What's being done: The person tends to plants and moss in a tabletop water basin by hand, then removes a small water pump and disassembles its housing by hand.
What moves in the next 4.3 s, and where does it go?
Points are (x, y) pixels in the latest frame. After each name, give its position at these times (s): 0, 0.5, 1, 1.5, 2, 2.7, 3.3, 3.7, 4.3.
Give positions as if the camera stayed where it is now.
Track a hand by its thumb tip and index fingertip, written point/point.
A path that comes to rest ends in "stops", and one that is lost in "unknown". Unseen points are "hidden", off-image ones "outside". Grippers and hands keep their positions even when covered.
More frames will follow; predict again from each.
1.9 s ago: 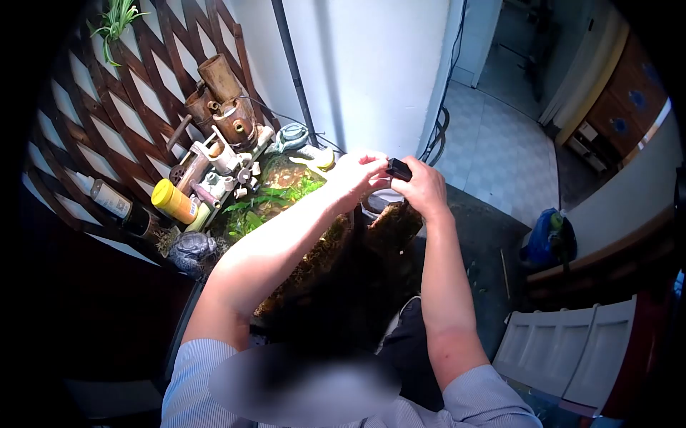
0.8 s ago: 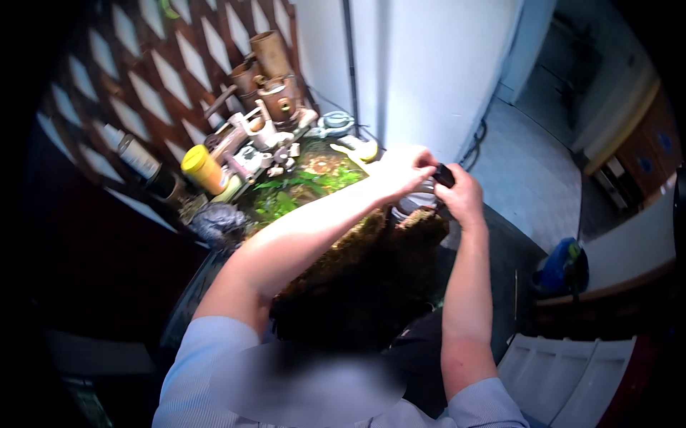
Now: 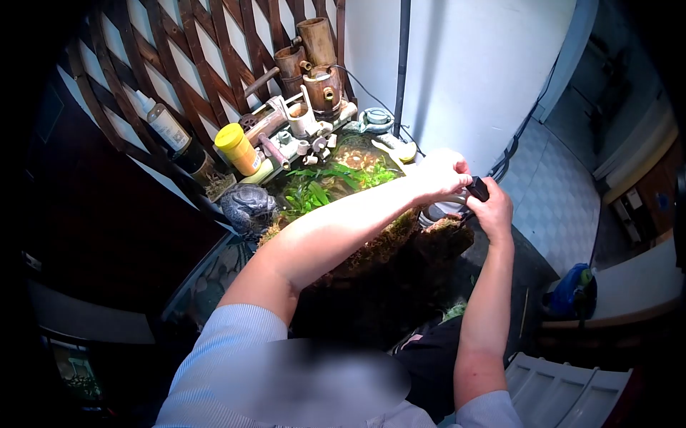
left hand: (469, 180)/(464, 179) (472, 181)/(468, 175) (465, 179)/(463, 171) (460, 170)/(457, 164) (356, 157)/(354, 152) (358, 164)/(353, 167) (348, 163)/(345, 159) (353, 161)/(350, 158) (355, 156)/(352, 152)

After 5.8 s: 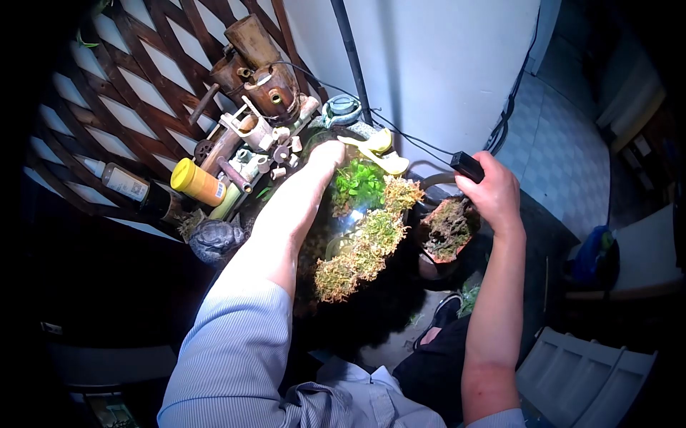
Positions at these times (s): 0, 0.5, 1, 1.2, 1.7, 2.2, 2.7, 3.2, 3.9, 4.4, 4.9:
left hand: (343, 160)/(339, 155) (347, 160)/(339, 154) (349, 161)/(346, 154) (346, 163)/(345, 156) (345, 155)/(346, 149) (338, 151)/(335, 150) (334, 152)/(330, 151) (335, 152)/(335, 151) (341, 161)/(327, 155) (334, 160)/(323, 154) (345, 155)/(334, 147)

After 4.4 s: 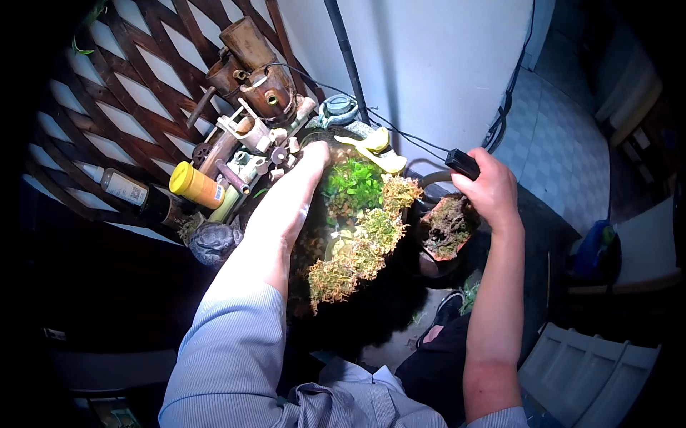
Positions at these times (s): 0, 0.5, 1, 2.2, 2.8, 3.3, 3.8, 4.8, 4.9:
left hand: (332, 159)/(321, 154) (344, 155)/(333, 147) (349, 155)/(336, 149) (332, 164)/(329, 163) (438, 168)/(437, 171) (444, 164)/(442, 171) (442, 170)/(439, 171) (454, 163)/(453, 164) (455, 164)/(454, 166)
right hand: (460, 174)/(470, 162) (460, 175)/(470, 163) (457, 176)/(468, 164) (461, 185)/(471, 168) (456, 189)/(467, 171) (457, 190)/(468, 172) (456, 193)/(466, 173) (462, 187)/(472, 170) (461, 188)/(471, 171)

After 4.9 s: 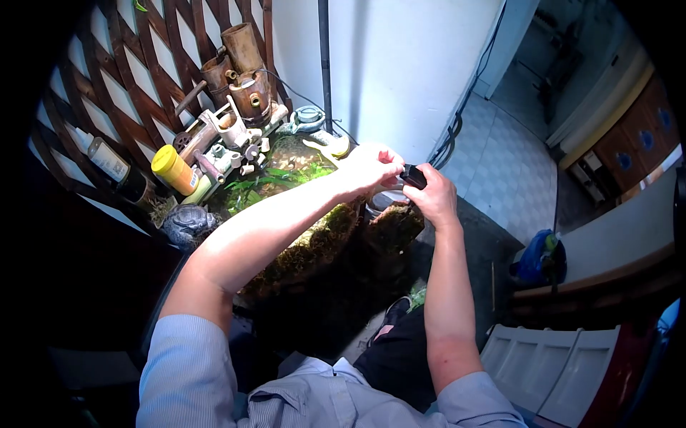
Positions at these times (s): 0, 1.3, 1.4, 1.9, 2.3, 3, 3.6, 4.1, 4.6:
left hand: (402, 166)/(402, 168) (383, 182)/(380, 175) (384, 182)/(381, 174) (384, 185)/(380, 174) (388, 184)/(386, 174) (390, 176)/(385, 172) (392, 178)/(384, 175) (391, 174)/(389, 167) (388, 172)/(388, 167)

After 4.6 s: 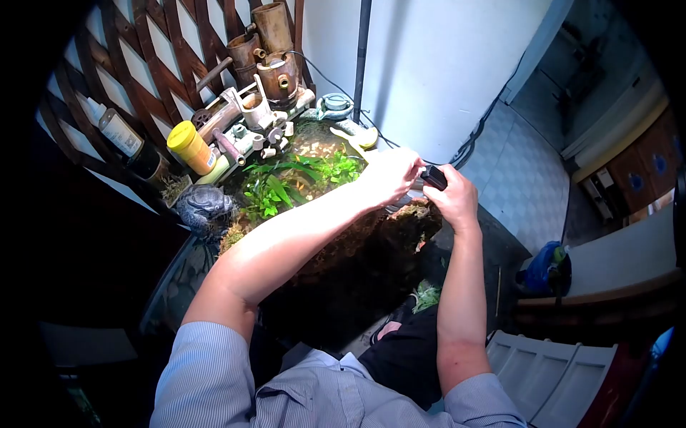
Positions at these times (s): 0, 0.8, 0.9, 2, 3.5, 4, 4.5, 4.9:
small black water pump: (434, 178) (433, 179) (433, 178) (433, 175) (426, 176) (429, 173) (424, 169) (421, 169)
left hand: (419, 170)/(418, 164) (417, 184)/(414, 171) (418, 181)/(415, 170) (420, 173)/(420, 163) (337, 323)/(339, 315) (346, 319)/(340, 321) (308, 331)/(299, 333) (288, 241)/(286, 235)
right hand: (427, 188)/(438, 175) (427, 188)/(436, 175) (427, 187)/(436, 174) (429, 187)/(438, 174) (419, 182)/(427, 172) (421, 179)/(430, 169) stops

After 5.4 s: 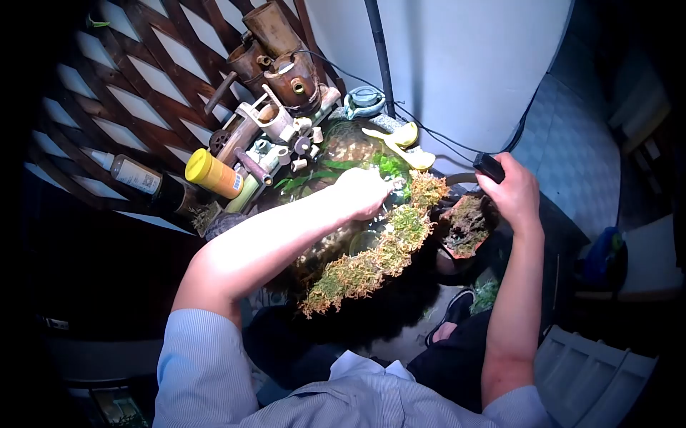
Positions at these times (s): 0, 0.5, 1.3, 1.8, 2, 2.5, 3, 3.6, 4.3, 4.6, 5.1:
bright green small-leaved aquatic plant: (390, 167) (390, 167) (400, 178) (390, 162) (392, 161) (389, 157) (369, 153) stops
left hand: (382, 202)/(394, 181) (382, 183)/(380, 187) (381, 174)/(379, 172) (371, 165)/(372, 162) (372, 170)/(373, 162) (372, 161)/(371, 158) (373, 177)/(373, 170) (377, 195)/(377, 194) (384, 192)/(380, 191) (375, 192)/(374, 190) (376, 203)/(383, 189)

